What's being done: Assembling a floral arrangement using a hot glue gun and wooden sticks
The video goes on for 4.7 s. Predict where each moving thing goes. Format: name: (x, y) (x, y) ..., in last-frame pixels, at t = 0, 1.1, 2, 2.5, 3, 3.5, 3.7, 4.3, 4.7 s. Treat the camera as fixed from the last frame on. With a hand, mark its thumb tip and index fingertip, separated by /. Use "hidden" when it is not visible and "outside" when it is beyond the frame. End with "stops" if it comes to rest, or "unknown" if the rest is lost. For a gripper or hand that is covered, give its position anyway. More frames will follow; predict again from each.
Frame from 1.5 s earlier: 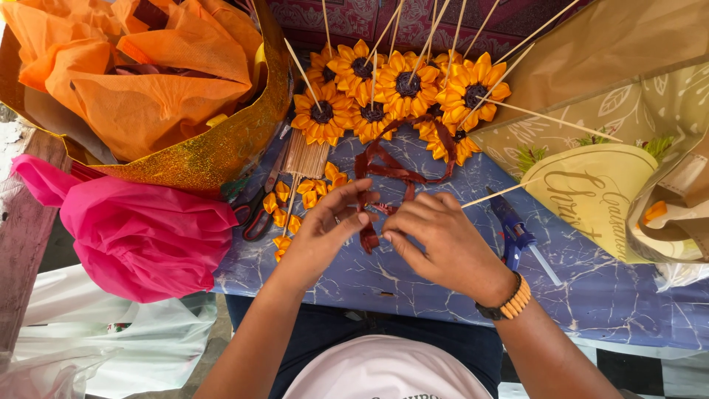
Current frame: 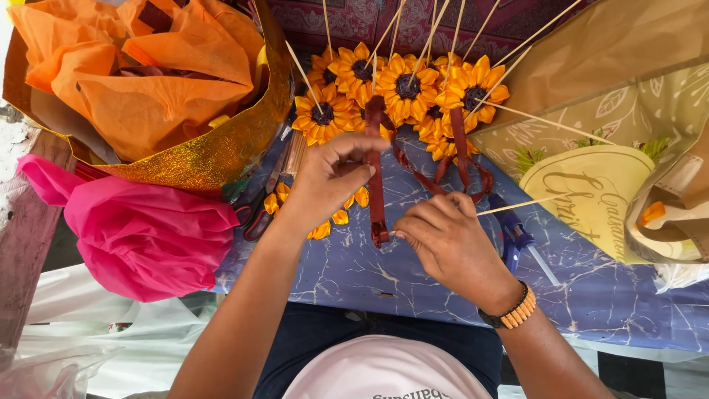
wooden stick with ribbon-wrapped tip: (476, 215) (468, 211) (472, 208) (447, 201) (464, 214) (479, 241) stops
dark red satin ribbon: (376, 166) (364, 178) (366, 166) (356, 166) (366, 168) (377, 177) (376, 180) stops
blue hot glue gun: (512, 231) (512, 231) (512, 231) (512, 231) (516, 265) (457, 214) (442, 200) (434, 212) (433, 224)
left hand: (368, 172)/(384, 143) (371, 189)/(371, 171) (380, 235)/(368, 146) (373, 221)/(356, 141) (384, 229)/(366, 144) (386, 254)/(373, 154) (387, 256)/(373, 157) (385, 256)/(370, 157) (380, 252)/(368, 155)
right hand: (400, 227)/(398, 232) (392, 229)/(399, 239) (404, 224)/(401, 221) (505, 273)/(533, 270) (500, 279)/(508, 274) (442, 214)/(458, 236) (427, 197)/(451, 226) (418, 207)/(443, 234) (417, 220)/(440, 242)

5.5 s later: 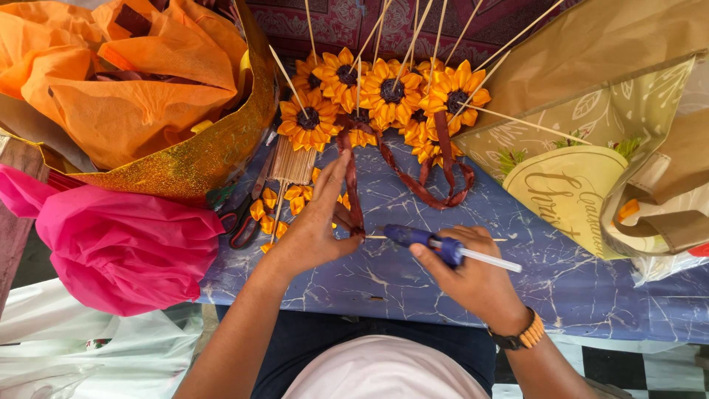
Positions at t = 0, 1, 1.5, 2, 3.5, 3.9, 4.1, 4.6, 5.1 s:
wooden stick with ribbon-wrapped tip: (434, 238) (437, 238) (453, 246) (452, 237) (455, 207) stops
blue hot glue gun: (428, 243) (505, 234) stops
left hand: (357, 241)/(349, 151) (358, 247)/(331, 159) (367, 253)/(338, 157) (353, 215)/(344, 154) (365, 210)/(369, 156) (358, 210)/(360, 153) (365, 220)/(368, 158) (360, 222)/(368, 159) (355, 221)/(369, 171)
right hand: (413, 249)/(433, 259) (503, 309)/(523, 312) (385, 251)/(383, 244) (383, 255)/(379, 254) (385, 214)/(381, 222) (384, 217)/(385, 226) (386, 217)/(387, 227) (385, 218)/(382, 217) (382, 214)/(378, 215)

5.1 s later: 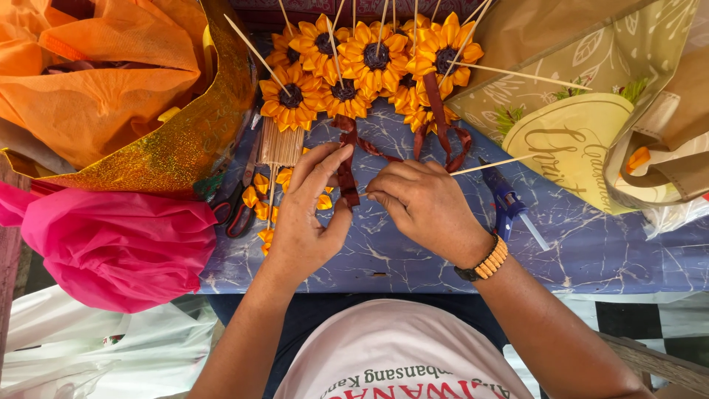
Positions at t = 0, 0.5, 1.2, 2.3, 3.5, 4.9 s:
wooden stick with ribbon-wrapped tip: (448, 175) (435, 172) (440, 173) (444, 170) (426, 214) (426, 205)
dark red satin ribbon: (346, 161) (339, 160) (338, 167) (346, 159) (350, 160) (328, 136)
left hand: (344, 201)/(351, 147) (344, 199)/(342, 151) (332, 201)/(336, 158) (351, 200)/(347, 165) (353, 239)/(360, 186) (340, 219)/(307, 138)
right hand: (372, 191)/(369, 192) (360, 188)/(362, 195) (360, 193)/(369, 205) (366, 185)/(373, 196) (339, 129)/(344, 101) (507, 253)/(517, 214)

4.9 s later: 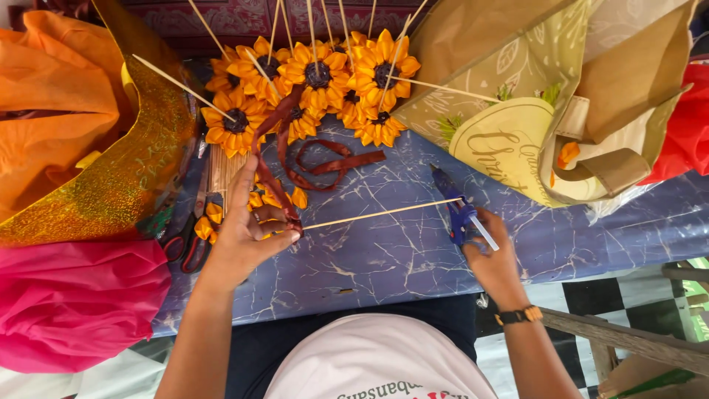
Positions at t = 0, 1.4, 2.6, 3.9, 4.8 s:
wooden stick with ribbon-wrapped tip: (381, 214) (395, 235) (379, 223) (372, 216) (393, 215)
dark red satin ribbon: (275, 155) (292, 161) (282, 163) (265, 167) (282, 177)
blue hot glue gun: (456, 206) (349, 186) (357, 225) (433, 190) (433, 190)
left hand: (296, 238)/(253, 159) (325, 252)/(285, 165) (308, 240)/(266, 158) (290, 246)/(228, 169) (279, 204)/(272, 158)
right hand: (467, 250)/(472, 212) (336, 185)/(363, 208) (346, 225)/(374, 239) (310, 234)/(307, 229) (327, 249)/(324, 247)

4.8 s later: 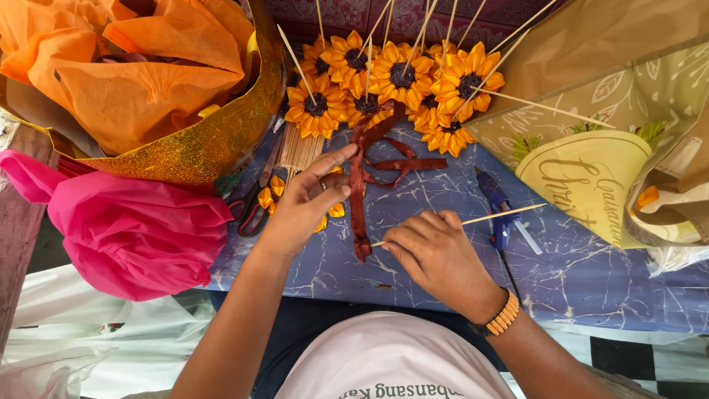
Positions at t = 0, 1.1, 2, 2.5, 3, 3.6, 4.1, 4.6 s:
wooden stick with ribbon-wrapped tip: (459, 224) (458, 218) (462, 208) (456, 201) (458, 201) (465, 195) stops
left hand: (350, 191)/(352, 147) (344, 184)/(359, 147) (347, 206)/(372, 163) (350, 207)/(370, 157) (353, 209)/(368, 155) (353, 213)/(378, 160) (355, 214)/(378, 167) (362, 218)/(379, 171)
right hand: (387, 243)/(383, 240) (385, 236)/(385, 236) (389, 204)/(386, 210) (385, 202)/(391, 214) (385, 207)/(382, 207) (390, 200)/(386, 204) (390, 198)/(386, 201) (393, 195)/(388, 197)

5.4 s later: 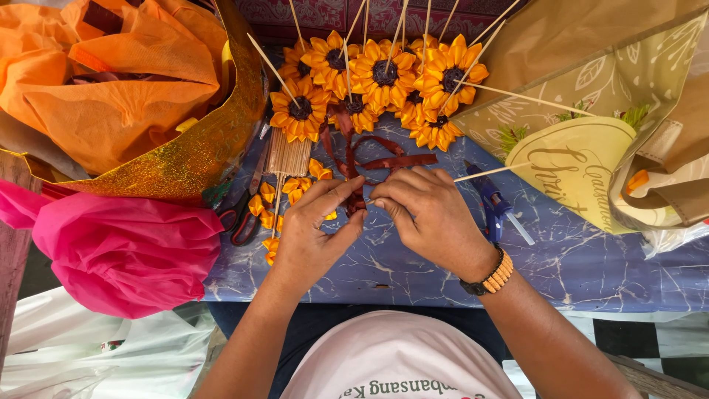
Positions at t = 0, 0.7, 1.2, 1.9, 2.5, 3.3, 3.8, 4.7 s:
wooden stick with ribbon-wrapped tip: (450, 182) (464, 169) (482, 164) (458, 189) (457, 192) (439, 171) (435, 190) (455, 208)
dark red satin ribbon: (352, 164) (371, 163) (384, 157) (357, 175) (353, 167) (353, 154) (357, 169) (362, 174)
blue hot glue gun: (491, 199) (491, 199) (491, 199) (491, 199) (491, 199) (491, 199) (514, 202) (472, 218)
left hand: (362, 211)/(364, 178) (361, 206)/(366, 210) (286, 241)/(277, 247) (359, 195)/(364, 143) (365, 224)/(349, 127) (352, 207)/(338, 136) (355, 233)/(348, 179) (369, 238)/(360, 169)
right hand: (377, 193)/(368, 197) (396, 179)/(387, 183) (414, 166)/(403, 167) (386, 215)/(379, 221) (384, 215)/(379, 220) (460, 242)/(462, 245) (493, 223)/(522, 225) (434, 237)/(449, 235)

